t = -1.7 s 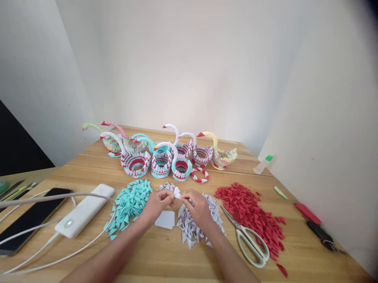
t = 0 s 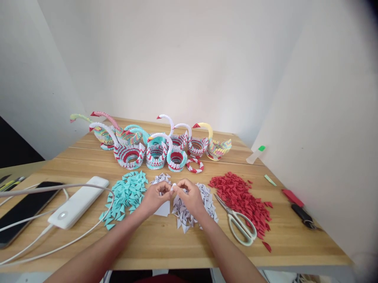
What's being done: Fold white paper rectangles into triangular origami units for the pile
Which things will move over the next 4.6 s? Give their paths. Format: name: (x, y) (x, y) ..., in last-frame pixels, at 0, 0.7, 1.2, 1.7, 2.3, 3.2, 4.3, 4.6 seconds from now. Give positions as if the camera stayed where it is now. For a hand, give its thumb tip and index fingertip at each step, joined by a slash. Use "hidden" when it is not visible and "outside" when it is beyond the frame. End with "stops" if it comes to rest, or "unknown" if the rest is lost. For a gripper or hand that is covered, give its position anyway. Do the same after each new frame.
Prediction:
right hand: (176, 187)/(177, 189) (176, 185)/(179, 190) (177, 186)/(180, 189) (176, 185)/(179, 193) (175, 186)/(177, 189) (177, 186)/(176, 189) (180, 184)/(175, 179) (177, 187)/(176, 191)

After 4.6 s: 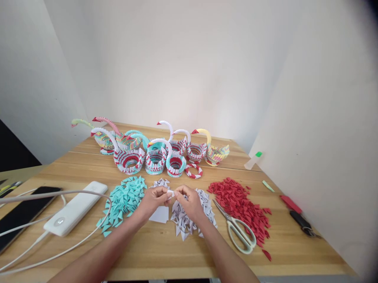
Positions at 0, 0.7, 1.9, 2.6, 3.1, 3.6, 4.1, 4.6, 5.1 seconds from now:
left hand: (173, 193)/(171, 199) (172, 191)/(170, 199) (171, 192)/(168, 198) (173, 194)/(172, 199) (173, 195)/(171, 200) (171, 192)/(168, 201) (175, 200)/(175, 204) (176, 200)/(174, 204) (173, 195)/(172, 202)
right hand: (176, 192)/(175, 197) (175, 190)/(174, 195) (177, 194)/(172, 194) (175, 193)/(174, 196) (175, 194)/(175, 191) (178, 191)/(175, 184) (177, 191)/(178, 198) (177, 192)/(177, 198) (175, 196)/(173, 201)

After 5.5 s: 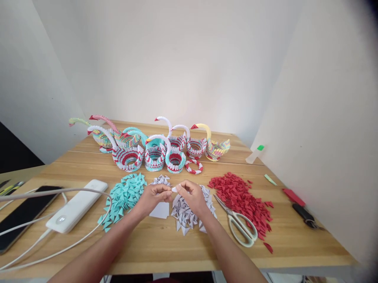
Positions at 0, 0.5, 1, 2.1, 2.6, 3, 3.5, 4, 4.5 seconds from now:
left hand: (173, 192)/(172, 196) (173, 192)/(171, 199) (172, 192)/(170, 198) (173, 191)/(170, 196) (172, 190)/(169, 195) (172, 189)/(168, 195) (173, 189)/(170, 195) (169, 186)/(168, 192) (170, 189)/(167, 196)

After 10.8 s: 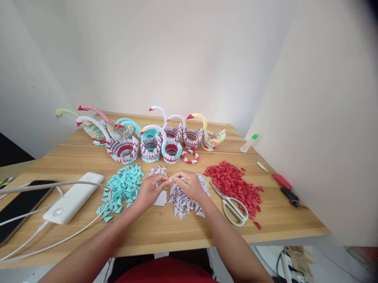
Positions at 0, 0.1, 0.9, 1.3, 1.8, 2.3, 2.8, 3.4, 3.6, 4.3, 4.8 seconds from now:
left hand: (170, 181)/(169, 185) (169, 180)/(170, 185) (169, 179)/(167, 184) (168, 177)/(169, 182) (168, 178)/(167, 184) (169, 180)/(168, 182) (169, 178)/(169, 181) (168, 178)/(167, 182) (168, 177)/(167, 182) (168, 178)/(167, 180) (168, 178)/(167, 178)

